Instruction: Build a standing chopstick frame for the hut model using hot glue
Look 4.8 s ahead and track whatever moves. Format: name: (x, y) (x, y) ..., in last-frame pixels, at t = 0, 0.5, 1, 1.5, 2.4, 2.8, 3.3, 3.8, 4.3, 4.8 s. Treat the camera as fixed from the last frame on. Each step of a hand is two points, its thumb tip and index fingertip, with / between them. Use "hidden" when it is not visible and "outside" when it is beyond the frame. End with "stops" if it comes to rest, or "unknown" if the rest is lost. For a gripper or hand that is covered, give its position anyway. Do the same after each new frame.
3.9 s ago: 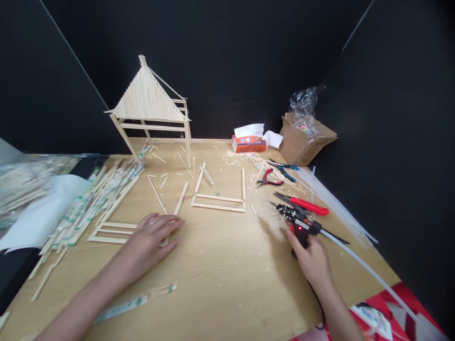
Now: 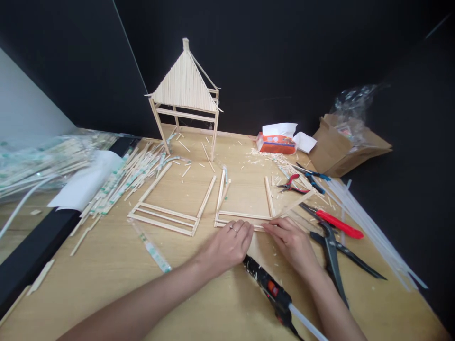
single wooden chopstick: (252, 226) (251, 225) (249, 225) (250, 224) (251, 221) (251, 221) (253, 222) (258, 223) (264, 231) (262, 236)
dark gray cutting shears: (331, 250) (331, 250) (331, 250) (331, 250) (331, 250) (331, 250) (331, 250) (331, 250) (333, 251) (326, 269)
left hand: (243, 240)/(254, 226) (240, 238)/(250, 223) (237, 235)/(246, 222) (233, 234)/(245, 223) (230, 230)/(246, 221) (229, 231)/(245, 221) (230, 231)/(245, 221) (236, 231)/(250, 220) (263, 235)/(266, 228) (271, 234)/(273, 234)
right hand: (270, 229)/(262, 227) (268, 228)/(261, 227) (269, 228)/(260, 225) (272, 228)/(262, 224) (285, 227)/(279, 226) (284, 225)/(279, 223) (284, 225)/(279, 223) (291, 228)/(284, 224) (328, 275)/(353, 250) (349, 311)/(331, 266)

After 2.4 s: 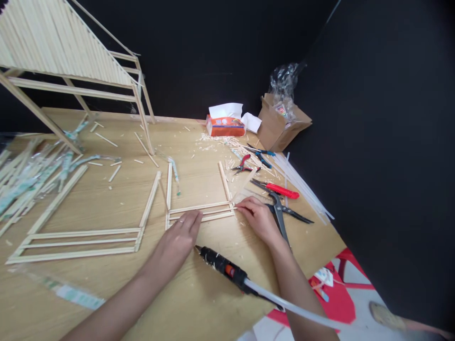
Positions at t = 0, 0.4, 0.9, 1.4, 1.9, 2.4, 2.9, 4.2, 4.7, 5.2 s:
single wooden chopstick: (204, 214) (204, 214) (205, 214) (208, 214) (207, 224) (202, 231) (200, 229) (198, 240) (208, 240) (200, 222)
dark gray cutting shears: (278, 211) (278, 211) (278, 211) (278, 211) (280, 216) (275, 234) (248, 224) (248, 227) (257, 231) (277, 217)
left hand: (184, 230)/(202, 215) (183, 231)/(201, 214) (184, 230)/(201, 214) (190, 229)/(205, 212) (213, 227)/(218, 217) (218, 225)/(223, 223) (228, 212)/(232, 217) (229, 219)/(233, 221) (242, 222)/(245, 228) (224, 210)/(229, 207)
right hand: (240, 208)/(235, 209) (240, 206)/(235, 206) (240, 207)/(235, 206) (244, 208)/(238, 207) (278, 236)/(293, 210) (291, 260)/(278, 230) (256, 249)/(243, 226) (248, 243)/(242, 229) (258, 246)/(252, 231) (277, 229)/(284, 222)

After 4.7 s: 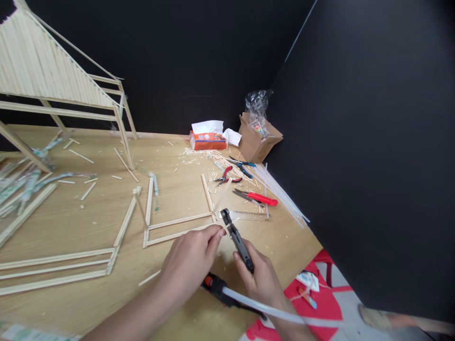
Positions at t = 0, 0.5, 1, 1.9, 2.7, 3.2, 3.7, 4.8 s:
black hot glue gun: (213, 284) (213, 284) (213, 284) (231, 256) (231, 256) (232, 256) (232, 256) (240, 258)
single wooden chopstick: (187, 253) (179, 235) (151, 256) (141, 273) (140, 278) (141, 278) (141, 277) (135, 273)
dark gray cutting shears: (237, 240) (258, 225) (255, 217) stops
left hand: (220, 231)/(225, 237) (203, 220)/(209, 217) (172, 231)/(172, 239) (169, 243)/(173, 248) (170, 247)/(173, 251) (170, 249)/(173, 254) (170, 248)/(173, 253) (163, 243)/(168, 247)
right hand: (238, 255)/(232, 240) (257, 237)/(264, 229) (262, 250)/(255, 242) (216, 261)/(211, 268) (215, 260)/(220, 273) (217, 262)/(221, 274) (217, 263)/(222, 271) (223, 263)/(223, 281)

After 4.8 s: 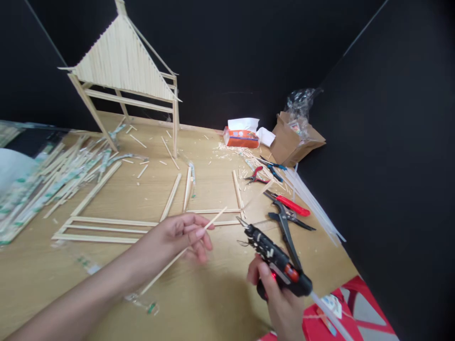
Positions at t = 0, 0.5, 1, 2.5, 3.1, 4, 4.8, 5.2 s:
black hot glue gun: (277, 260) (246, 291) (209, 328) (206, 337) (206, 340) (220, 324) (284, 230) (285, 213)
single wooden chopstick: (186, 249) (169, 230) (165, 232) (163, 233) (168, 232) (163, 236) (195, 233) (205, 237)
left hand: (210, 229)/(211, 233) (187, 209)/(190, 207) (183, 211)/(189, 207) (180, 211)/(188, 208) (181, 210)/(189, 207) (183, 212)/(186, 211) (208, 233)/(210, 235) (205, 242)/(222, 240)

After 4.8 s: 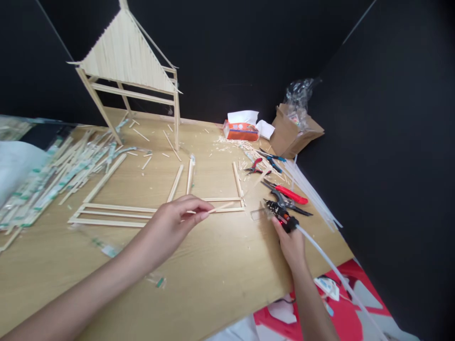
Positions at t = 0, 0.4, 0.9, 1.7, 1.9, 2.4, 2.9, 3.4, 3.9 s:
black hot glue gun: (282, 215) (283, 200) stops
single wooden chopstick: (198, 213) (207, 219) (209, 214) (214, 208) stops
left hand: (210, 213)/(212, 215) (208, 223)/(223, 222) (217, 222)/(226, 217) (223, 218)/(228, 210) (218, 216)/(221, 209) (215, 215)/(218, 210) (216, 216)/(219, 209) (214, 214)/(217, 210) (209, 213)/(218, 211)
right hand: (275, 218)/(275, 217) (276, 203)/(277, 202) (276, 239)/(287, 228) (234, 210)/(230, 213) (234, 207)/(227, 208) (233, 208)/(226, 207) (233, 209)/(226, 208) (233, 208)/(225, 206) (235, 205)/(225, 203)

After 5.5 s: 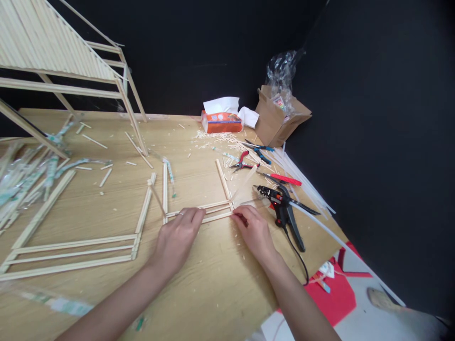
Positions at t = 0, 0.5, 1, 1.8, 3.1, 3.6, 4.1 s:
left hand: (188, 225)/(202, 220) (190, 225)/(202, 221) (192, 224)/(203, 219) (158, 249)/(174, 234) (155, 248)/(176, 235) (156, 245)/(179, 230) (158, 244)/(179, 230)
right hand: (236, 216)/(232, 215) (236, 216)/(232, 216) (236, 215)/(233, 214) (179, 223)/(173, 222) (226, 210)/(219, 207) (235, 209)/(228, 207) (233, 211)/(229, 207)

